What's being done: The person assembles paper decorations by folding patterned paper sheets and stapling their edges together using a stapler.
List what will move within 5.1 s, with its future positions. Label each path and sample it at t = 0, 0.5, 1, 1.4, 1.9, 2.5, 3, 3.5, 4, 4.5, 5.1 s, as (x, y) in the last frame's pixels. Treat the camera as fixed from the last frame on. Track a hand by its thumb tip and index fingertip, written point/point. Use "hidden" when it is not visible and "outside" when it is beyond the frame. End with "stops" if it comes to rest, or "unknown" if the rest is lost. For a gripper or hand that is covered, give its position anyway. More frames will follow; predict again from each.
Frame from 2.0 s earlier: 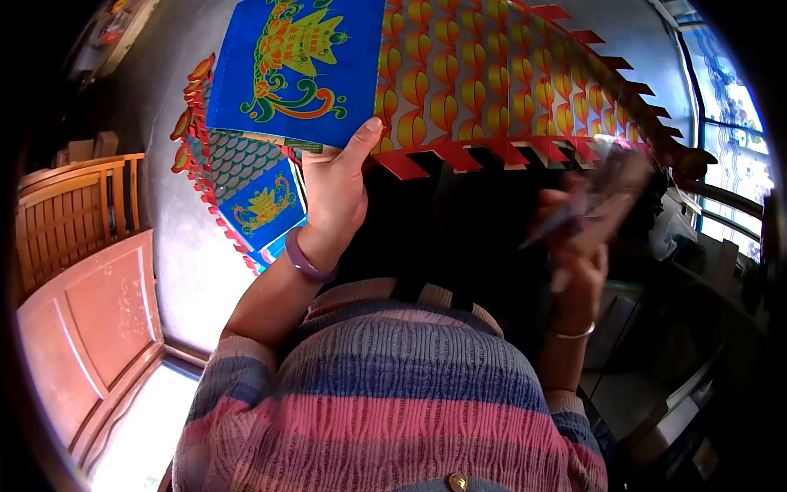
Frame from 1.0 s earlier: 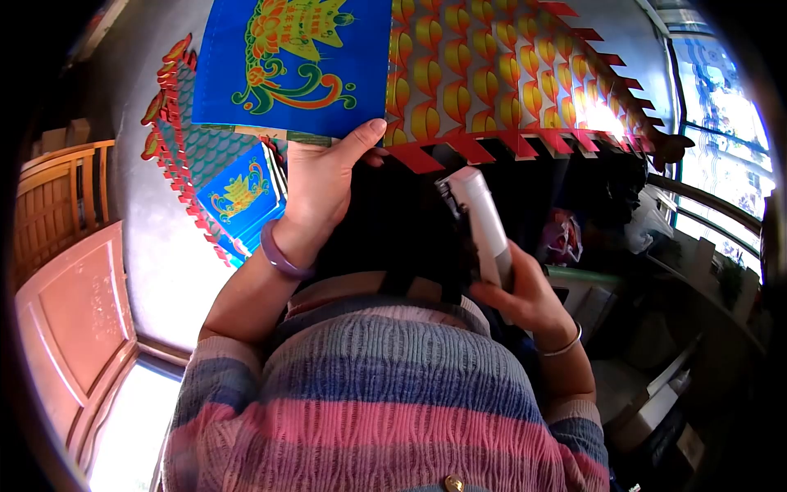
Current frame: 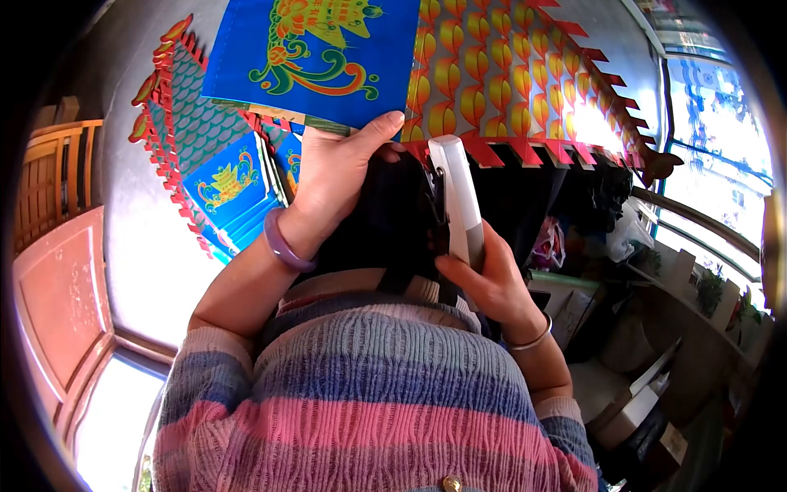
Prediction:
white plier stapler: (455, 200) (442, 195) (444, 206) (618, 194) (586, 184) (578, 210) (565, 240) (549, 244) (547, 239) (543, 217) (536, 207)
gold-scaled paper tower with blue base: (473, 74) (471, 73) (481, 76) (501, 84) (488, 78) (485, 78) (483, 80) stops
left hand: (397, 116)/(390, 99) (397, 120)/(393, 107) (391, 117)/(384, 105) (343, 112)/(334, 94) (491, 189)/(489, 187) (514, 160)/(505, 151) (513, 161)/(502, 149) (513, 163)/(505, 150) stops
right hand: (439, 263)/(444, 218) (422, 252)/(432, 217) (443, 265)/(448, 218) (598, 224)/(589, 185) (565, 215)/(557, 178) (550, 245)/(551, 201) (542, 281)/(545, 245) (530, 283)/(537, 254) (527, 275)/(535, 246) (517, 252)/(527, 229) (508, 241)/(520, 227)

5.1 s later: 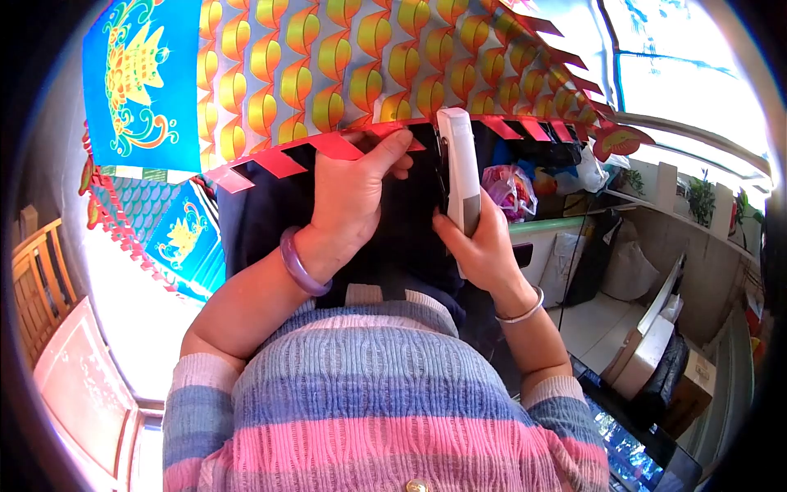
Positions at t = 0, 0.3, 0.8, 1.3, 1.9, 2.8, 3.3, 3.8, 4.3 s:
white plier stapler: (457, 173) (466, 190) (596, 185) (635, 74) hidden hidden hidden hidden outside
gold-scaled paper tower with blue base: (332, 68) (354, 53) (399, 47) outside hidden outside outside outside outside
left hand: (406, 135)/(397, 122) (394, 131)/(384, 120) (377, 134)/(366, 123) (382, 49)/(367, 35) outside unknown
right hand: (434, 222)/(447, 201) (464, 250)/(462, 214) (574, 208)/(571, 184) (616, 84)/(612, 77) unknown

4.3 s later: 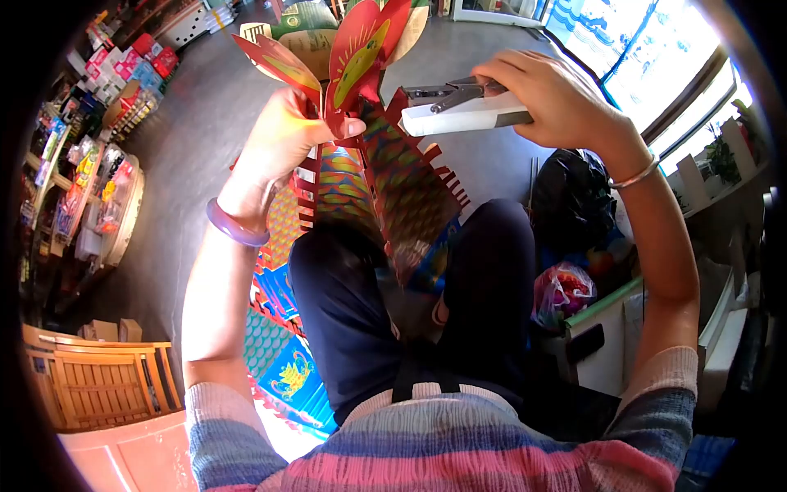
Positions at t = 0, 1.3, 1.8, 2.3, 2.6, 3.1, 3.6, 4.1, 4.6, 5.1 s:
white plier stapler: (464, 109) (440, 123) (437, 125) (422, 125) (429, 128) (429, 130) (430, 129) (434, 98) (424, 96) (419, 68)
gold-scaled paper tower with blue base: (378, 184) (366, 190) (370, 186) (377, 186) (385, 187) (384, 190) (384, 187) (386, 184) (389, 179) (362, 159)
left hand: (360, 126)/(356, 99) (358, 126)/(351, 106) (342, 133)/(342, 108) (368, 31)/(340, 15) (363, 34)/(369, 18) (382, 17)/(384, 4) (372, 25)/(383, 17) (370, 25)/(383, 16) (371, 25)/(385, 14) outside
right hand: (516, 110)/(483, 74) (490, 109)/(467, 89) (486, 114)/(473, 96) (476, 114)/(470, 99) (484, 121)/(476, 103) (484, 125)/(476, 106) (483, 126)/(475, 107) (485, 120)/(477, 79) (473, 117)/(469, 82) (452, 104)/(447, 62)

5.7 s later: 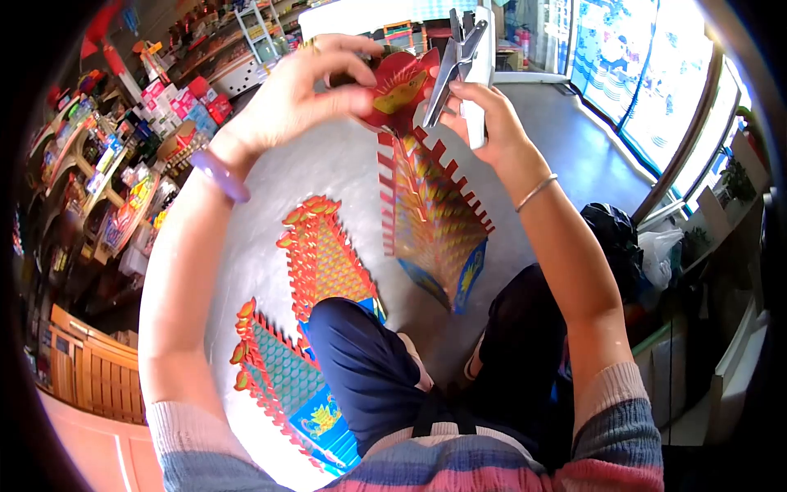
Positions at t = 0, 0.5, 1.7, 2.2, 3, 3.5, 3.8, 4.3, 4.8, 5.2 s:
white plier stapler: (467, 68) (414, 74) (493, 128) (495, 137) (449, 180) (435, 179) (428, 178) (478, 129) (560, 68) (540, 222)
gold-scaled paper tower with blue base: (428, 209) (421, 246) (423, 258) (422, 260) (418, 259) (415, 257) (416, 261) (442, 218) (413, 169) (426, 186)
left hand: (365, 106)/(369, 79) (380, 131)/(387, 105) (392, 132)/(392, 125) (392, 132)/(388, 123) (394, 128)/(387, 117) (397, 128)/(390, 116) (387, 128)/(390, 113) (319, 153)/(300, 101) (315, 214)/(307, 218) (385, 177)/(385, 170)
right hand: (453, 83)/(443, 79) (408, 102)/(395, 104) (474, 146)/(472, 145) (483, 160)/(476, 155) (487, 201)/(479, 167) (476, 197)/(467, 169) (473, 196)/(469, 171) (497, 162)/(504, 138) (537, 86)/(546, 78) (534, 225)/(538, 240)

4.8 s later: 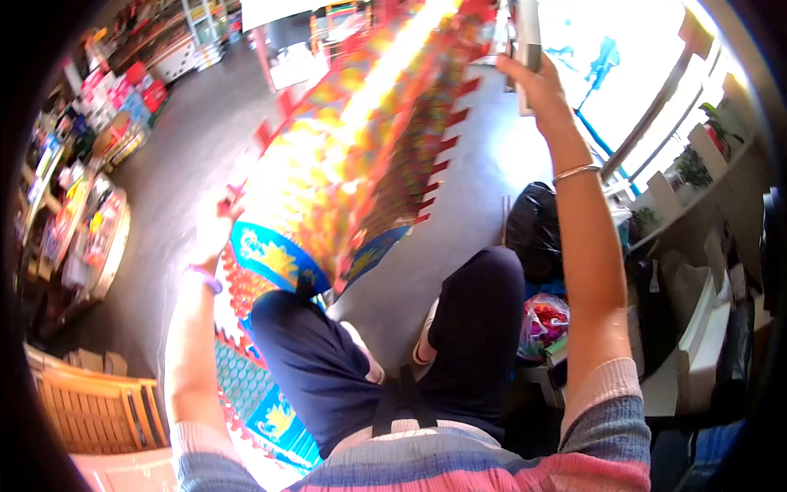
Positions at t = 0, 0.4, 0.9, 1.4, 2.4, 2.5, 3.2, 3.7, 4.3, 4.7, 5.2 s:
white plier stapler: (526, 43) (486, 202) (454, 285) (443, 294) (443, 294) (443, 294) (443, 294) (443, 294) (442, 287) (442, 276) (416, 249)
gold-scaled paper tower with blue base: (350, 148) (364, 166) (407, 195) (412, 202) (407, 194) (406, 197) (406, 204) stops
left hand: (244, 203)/(236, 208) (319, 158)/(319, 150) (340, 209)/(330, 206) (362, 231)/(372, 231) (395, 225)/(396, 224) (381, 227)/(385, 231) (398, 258)/(391, 259) (397, 251)/(393, 251) stops
right hand: (497, 60)/(506, 53) (479, 204)/(483, 220) (455, 297)/(465, 298) (455, 242)/(444, 248) (427, 231)/(427, 237) (426, 232)/(426, 238) (418, 238)/(418, 246) (419, 234)/(419, 241) (441, 298)/(458, 281) (444, 286)/(441, 290) (429, 273)/(428, 269)

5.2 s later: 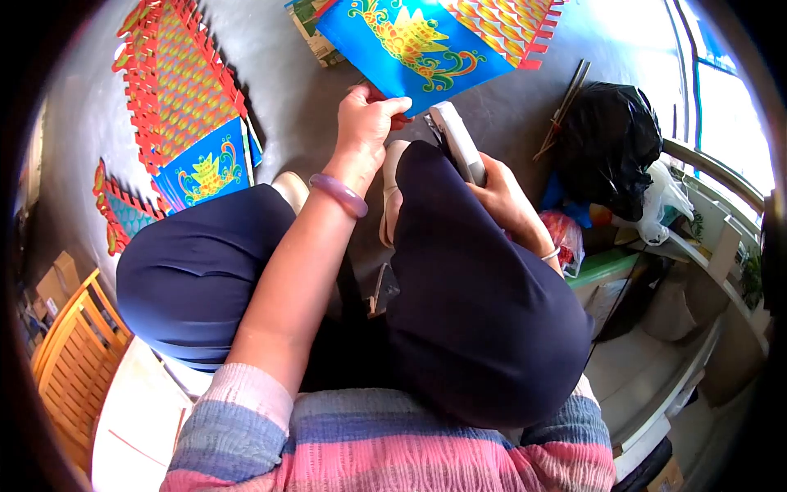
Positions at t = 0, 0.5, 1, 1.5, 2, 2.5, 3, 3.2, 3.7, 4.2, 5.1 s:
white plier stapler: (456, 144) (445, 138) (440, 139) (436, 165) (494, 140) (488, 121) (461, 142) (447, 143) (450, 142) (481, 125) (418, 141)
gold-scaled paper tower with blue base: (449, 25) (443, 29) (445, 27) (448, 4) (451, 2) (449, 9) (443, 31) stops
left hand: (408, 99)/(399, 94) (409, 99)/(402, 94) (407, 99)/(403, 93) outside (409, 94)/(412, 84) (432, 129)/(429, 105) (414, 125)/(408, 118) (412, 122)/(405, 120) (403, 119)/(398, 118) (391, 103)/(383, 98) (395, 102)/(388, 100)
right hand: (459, 185)/(456, 163) (454, 178)/(452, 161) (448, 178)/(451, 162) (448, 188)/(454, 137) (482, 139)/(474, 114) (464, 97)/(470, 98) (469, 103)/(451, 102) (448, 109)/(435, 109) (455, 97)/(441, 96) (462, 130)/(487, 108) (420, 172)/(427, 153)

